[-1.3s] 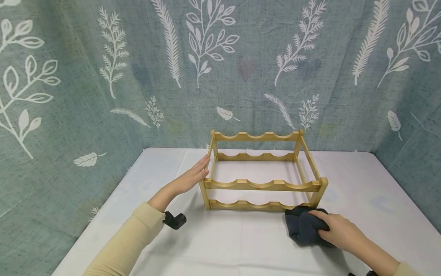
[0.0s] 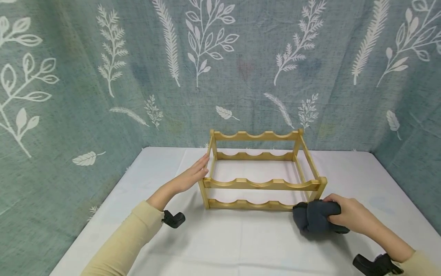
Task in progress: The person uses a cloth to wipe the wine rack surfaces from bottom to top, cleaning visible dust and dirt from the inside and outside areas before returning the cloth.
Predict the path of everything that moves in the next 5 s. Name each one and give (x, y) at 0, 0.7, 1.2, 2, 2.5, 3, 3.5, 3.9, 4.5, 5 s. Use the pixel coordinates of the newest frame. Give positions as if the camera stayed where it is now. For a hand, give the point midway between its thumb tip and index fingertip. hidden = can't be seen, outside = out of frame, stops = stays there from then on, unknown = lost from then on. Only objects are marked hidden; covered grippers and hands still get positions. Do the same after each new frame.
dark blue cloth: (318, 217) (309, 192) (296, 193) (208, 197) (267, 200) (311, 204) (224, 202) (204, 199) (291, 199) (287, 204)
right hand: (317, 208) (309, 188) (293, 194) (210, 195) (269, 198) (312, 204) (226, 198) (207, 194) (293, 194) (287, 200)

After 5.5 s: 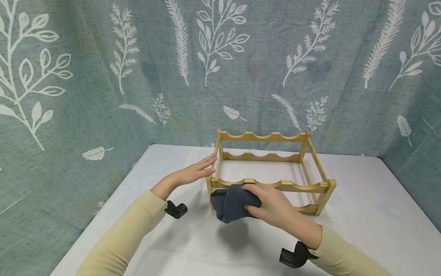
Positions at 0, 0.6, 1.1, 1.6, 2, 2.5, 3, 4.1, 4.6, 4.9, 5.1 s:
dark blue cloth: (234, 203) (210, 202) (210, 196) (217, 210) (236, 168) (253, 145) (252, 150) (247, 175) (286, 181) (280, 180) (277, 180)
wooden wine rack: (267, 171) (267, 171) (267, 171) (267, 171) (267, 171) (268, 173) (280, 183) (284, 188) stops
right hand: (235, 197) (210, 197) (212, 193) (217, 202) (236, 163) (252, 139) (247, 144) (239, 169) (283, 174) unknown

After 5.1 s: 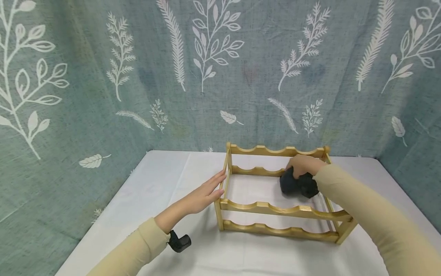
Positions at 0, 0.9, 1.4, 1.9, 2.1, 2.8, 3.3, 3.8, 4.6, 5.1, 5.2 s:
dark blue cloth: (275, 183) (258, 181) (287, 186) (301, 187) (283, 178) (242, 160) (291, 160) (308, 164) (251, 156) (303, 158) (315, 158)

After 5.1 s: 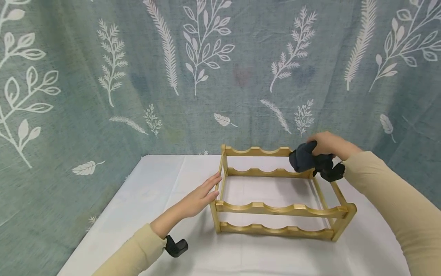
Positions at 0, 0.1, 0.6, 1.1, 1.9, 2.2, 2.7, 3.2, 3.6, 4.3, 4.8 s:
dark blue cloth: (296, 157) (307, 157) (324, 138) (322, 143) (319, 151) (327, 161) (330, 176) (327, 159) (322, 173) (321, 195) (314, 200)
wooden wine rack: (276, 192) (276, 192) (276, 192) (276, 192) (274, 190) (268, 188) (264, 186) (263, 185) stops
left hand: (213, 182) (213, 183) (213, 182) (213, 185) (208, 176) (200, 165) (195, 156) (211, 167) (225, 181) (222, 166) (223, 166)

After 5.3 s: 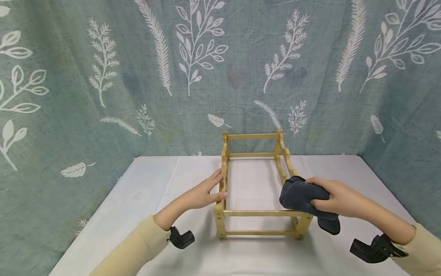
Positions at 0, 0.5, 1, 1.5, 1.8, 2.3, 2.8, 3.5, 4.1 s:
dark blue cloth: (306, 198) (269, 247) (221, 250) (268, 247) (288, 250) (303, 240) (307, 227) (301, 247) (301, 226)
right hand: (297, 193) (264, 236) (218, 247) (267, 244) (288, 248) (301, 238) (306, 226) (298, 240) (298, 225)

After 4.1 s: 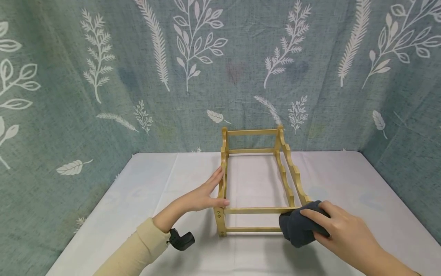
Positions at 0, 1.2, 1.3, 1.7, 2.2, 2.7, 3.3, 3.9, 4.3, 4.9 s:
dark blue cloth: (302, 225) (232, 224) (243, 223) (289, 222) (262, 222) (225, 235) (219, 246) (218, 239) (220, 244) (255, 137)
right hand: (300, 224) (227, 221) (238, 221) (282, 221) (256, 220) (219, 230) (212, 240) (214, 234) (216, 235) (248, 129)

